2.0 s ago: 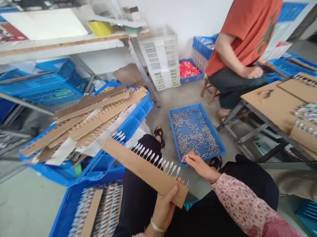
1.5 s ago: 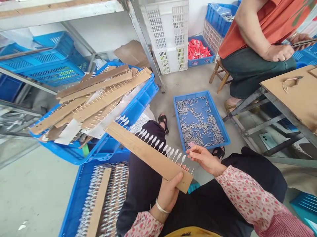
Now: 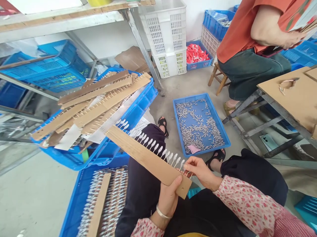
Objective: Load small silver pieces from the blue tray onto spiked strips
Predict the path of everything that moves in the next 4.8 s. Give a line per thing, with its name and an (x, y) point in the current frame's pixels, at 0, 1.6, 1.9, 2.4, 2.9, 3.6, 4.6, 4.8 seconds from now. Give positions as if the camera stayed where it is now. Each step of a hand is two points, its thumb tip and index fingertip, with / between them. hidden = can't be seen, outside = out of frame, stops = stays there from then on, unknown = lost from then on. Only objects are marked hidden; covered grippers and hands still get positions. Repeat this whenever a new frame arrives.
spiked cardboard strip: (149, 160) (140, 148) (144, 154) stops
small silver piece: hidden (209, 137) (215, 132) (216, 131) (200, 147) (190, 154) (188, 159) (187, 159)
left hand: (180, 176)/(177, 171) (171, 150)/(172, 147) (179, 175)/(178, 166) (180, 174)/(180, 167) stops
right hand: (183, 167)/(187, 168) (208, 133)/(207, 135) (215, 126)/(214, 127) (214, 123)/(214, 127) (196, 138)/(197, 142) (191, 155)/(187, 155) (187, 155)/(189, 156) (187, 155)/(188, 157)

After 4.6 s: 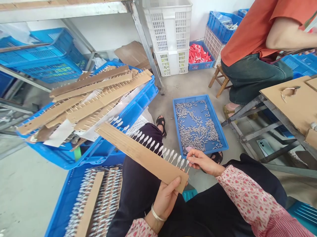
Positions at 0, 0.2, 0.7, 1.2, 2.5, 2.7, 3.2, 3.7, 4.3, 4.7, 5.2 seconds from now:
left hand: (179, 177)/(180, 170) (180, 177)/(180, 170) (181, 177)/(180, 172) (181, 177)/(179, 171) (183, 177)/(179, 168) (183, 177)/(179, 169) (182, 177)/(180, 169) (182, 176)/(178, 169) (182, 176)/(178, 169) (181, 174)/(177, 167) (174, 171)/(174, 166)
right hand: (188, 158)/(189, 159) (187, 158)/(188, 160) (185, 162)/(187, 164) (187, 159)/(187, 162) (188, 169)/(187, 168) (191, 159)/(191, 160) (191, 158)/(192, 160) (191, 159)/(192, 160) (190, 164)/(191, 168) (191, 161)/(189, 169) (192, 159)/(189, 167)

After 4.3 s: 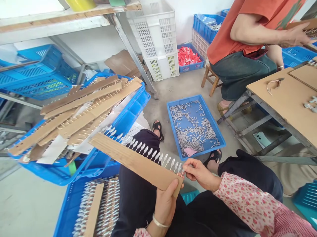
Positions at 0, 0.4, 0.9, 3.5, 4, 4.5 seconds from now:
spiked cardboard strip: (137, 164) (136, 164) (137, 164) (181, 205) (179, 199) (177, 196)
left hand: (177, 178)/(173, 172) (176, 177)/(173, 171) (168, 174)/(170, 170) (152, 169)/(157, 164) (151, 170)/(156, 164) (154, 169)/(158, 165)
right hand: (184, 166)/(186, 169) (184, 163)/(184, 170) (186, 160)/(184, 168) (271, 201)/(274, 203) (159, 164)/(160, 164) (160, 162)/(162, 166)

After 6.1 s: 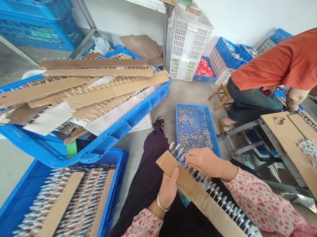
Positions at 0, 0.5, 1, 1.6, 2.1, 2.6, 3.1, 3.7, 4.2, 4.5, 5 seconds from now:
right hand: (188, 162)/(190, 166) (186, 164)/(187, 167) (191, 158)/(193, 159) (189, 156)/(190, 160) (184, 164)/(185, 168) (185, 166)/(186, 169) (188, 160)/(189, 164) (190, 159)/(191, 162) (189, 162)/(190, 166) (190, 159)/(191, 163) (189, 163)/(192, 168)

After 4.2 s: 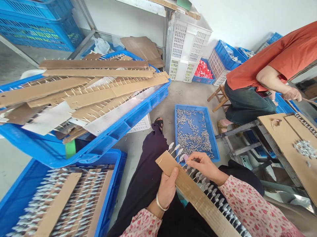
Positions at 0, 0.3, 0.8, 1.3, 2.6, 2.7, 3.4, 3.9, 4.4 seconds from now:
small silver piece: (189, 165) (189, 165) (189, 165) (186, 165) (192, 157) (191, 157) (190, 159) (188, 160) (187, 162)
right hand: (187, 162)/(189, 166) (189, 159)/(189, 163) (187, 163)/(190, 168) (186, 164)/(188, 168) (192, 156)/(191, 155) (192, 157)/(190, 156) (191, 158)/(190, 157) (190, 157)/(188, 157) (186, 159)/(186, 160)

